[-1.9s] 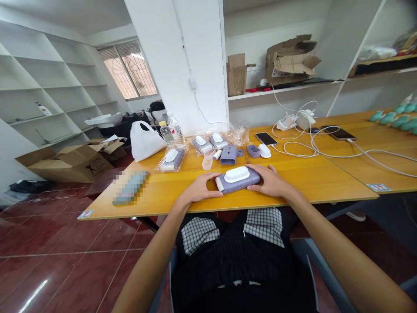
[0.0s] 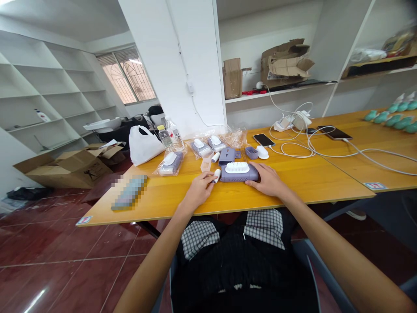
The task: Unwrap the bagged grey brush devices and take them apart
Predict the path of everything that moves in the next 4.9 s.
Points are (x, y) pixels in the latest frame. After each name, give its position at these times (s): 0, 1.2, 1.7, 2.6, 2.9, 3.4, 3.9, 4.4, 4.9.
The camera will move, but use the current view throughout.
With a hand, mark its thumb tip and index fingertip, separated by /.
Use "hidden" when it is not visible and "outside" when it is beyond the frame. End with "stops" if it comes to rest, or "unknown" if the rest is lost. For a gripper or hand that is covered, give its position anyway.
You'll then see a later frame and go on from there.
purple brush body with white bristles: (237, 172) (237, 173) (237, 173) (237, 173) (237, 173) (232, 176) (228, 184) stops
small white roller insert: (217, 175) (213, 165) stops
purple end cap: (255, 173) (253, 173) (253, 173) (253, 173) (253, 173) (249, 176) (245, 181) stops
left hand: (213, 183)/(220, 178) (203, 181)/(197, 171) (203, 182)/(200, 174) (204, 182)/(200, 175) (204, 182)/(200, 174) (216, 182)/(217, 175) (225, 197)/(222, 173) (227, 196)/(224, 178) (224, 192)/(218, 173)
right hand: (247, 180)/(247, 162) (262, 174)/(259, 165) (262, 174)/(260, 166) (262, 174)/(260, 167) (262, 168)/(257, 162) (246, 184)/(241, 167) (242, 192)/(237, 172) stops

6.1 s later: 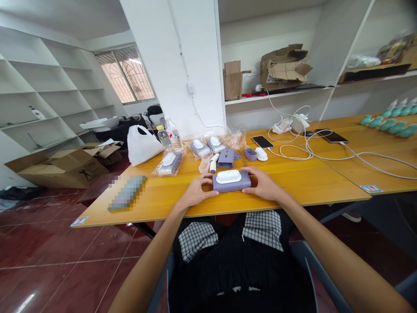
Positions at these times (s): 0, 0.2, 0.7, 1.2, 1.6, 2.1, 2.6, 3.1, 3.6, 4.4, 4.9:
left hand: (220, 194)/(217, 188) (220, 196)/(220, 187) (221, 202)/(221, 185) (223, 196)/(222, 181) (222, 193)/(221, 177) (222, 193)/(218, 184) (221, 193)/(215, 177) (221, 194)/(213, 189) (221, 194)/(212, 184) (221, 196)/(216, 184) (221, 198)/(220, 183)
right hand: (243, 190)/(239, 171) (243, 190)/(239, 171) (243, 189)/(242, 171) (238, 190)/(239, 171) (238, 191)/(238, 170) (242, 176)/(244, 171) stops

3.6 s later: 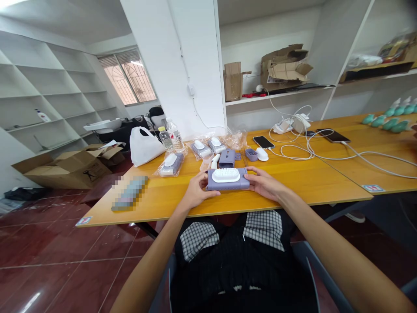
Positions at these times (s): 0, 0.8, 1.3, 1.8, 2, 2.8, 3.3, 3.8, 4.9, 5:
left hand: (221, 194)/(213, 185) (221, 196)/(217, 184) (222, 198)/(220, 183) (221, 194)/(221, 178) (221, 195)/(221, 181) (215, 187)/(207, 182) (214, 187)/(213, 173) (215, 175)/(224, 173) (211, 175)/(219, 169) (212, 176)/(220, 169)

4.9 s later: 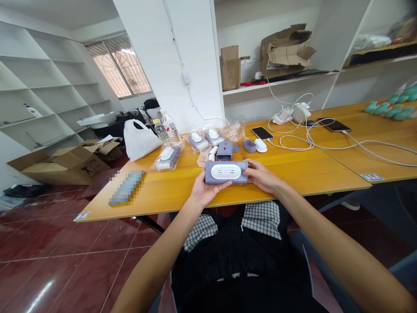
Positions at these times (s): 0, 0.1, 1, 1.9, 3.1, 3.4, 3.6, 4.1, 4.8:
purple brush body with white bristles: (225, 172) (226, 173) (227, 173) (222, 174) (200, 172) stops
purple end cap: (244, 171) (245, 172) (246, 172) (258, 165) stops
left hand: (209, 168)/(216, 162) (209, 168)/(217, 162) (213, 173)/(214, 164) (218, 183)/(212, 163) (190, 177)/(192, 169) (189, 176)/(191, 168) (187, 176)/(189, 169) (188, 176)/(189, 168) (184, 168)/(185, 162)
right hand: (241, 174)/(241, 167) (242, 174)/(241, 167) (241, 173)/(241, 168) (254, 161)/(252, 157) (267, 166)/(264, 158) (267, 166)/(264, 158) (266, 166)/(263, 158) (267, 166)/(264, 159) (253, 173)/(251, 168)

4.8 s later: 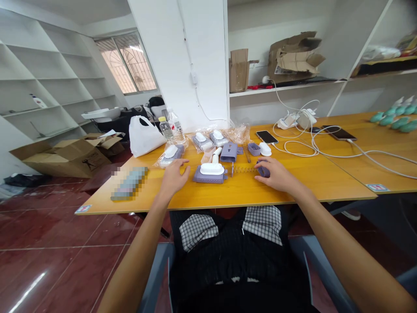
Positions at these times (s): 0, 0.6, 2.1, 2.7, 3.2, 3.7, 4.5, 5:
purple end cap: (263, 170) (257, 173) (255, 177) (276, 165) (268, 160) (265, 161) stops
metal spring: (244, 169) (240, 181) (238, 182) (232, 174) (233, 175) (239, 177) (231, 180) (233, 183)
small purple plate: (233, 170) (229, 186) (224, 186) (220, 188) (220, 189) (222, 189) (224, 184) (224, 184)
left hand: (188, 166)/(189, 161) (229, 188)/(227, 174) (230, 194)/(232, 183) (228, 193)/(226, 190) (227, 195)/(229, 189) (227, 195)/(233, 187) (229, 192)/(231, 178) (228, 195)/(231, 178)
right hand: (256, 176)/(254, 171) (249, 179)/(249, 178) (249, 186)/(244, 172) (268, 173)/(269, 158) (272, 168)/(269, 158) (261, 168)/(260, 157) (235, 182)/(231, 180) (229, 189)/(226, 183)

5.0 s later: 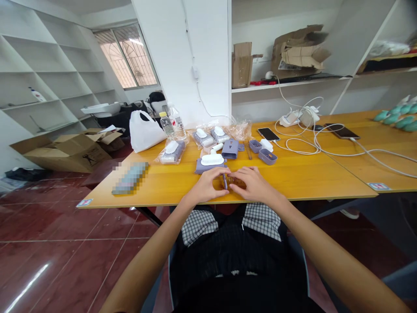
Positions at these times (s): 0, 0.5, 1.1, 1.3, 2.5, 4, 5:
metal spring: (233, 180) (234, 180) (255, 162) (254, 159) (259, 165) stops
small purple plate: (225, 181) (226, 180) (225, 179) (227, 183) (241, 169) (244, 162) (244, 162)
left hand: (229, 191)/(232, 175) (230, 190)/(233, 174) (230, 188)/(228, 172) (231, 192)/(231, 180) (250, 184)/(250, 177) (184, 171)/(184, 164) (189, 172)/(191, 166)
right hand: (230, 186)/(227, 179) (233, 183)/(233, 182) (255, 167)/(254, 168) (256, 170)/(252, 159) (259, 169)/(262, 163) (278, 164)/(277, 159) (273, 164)/(275, 158)

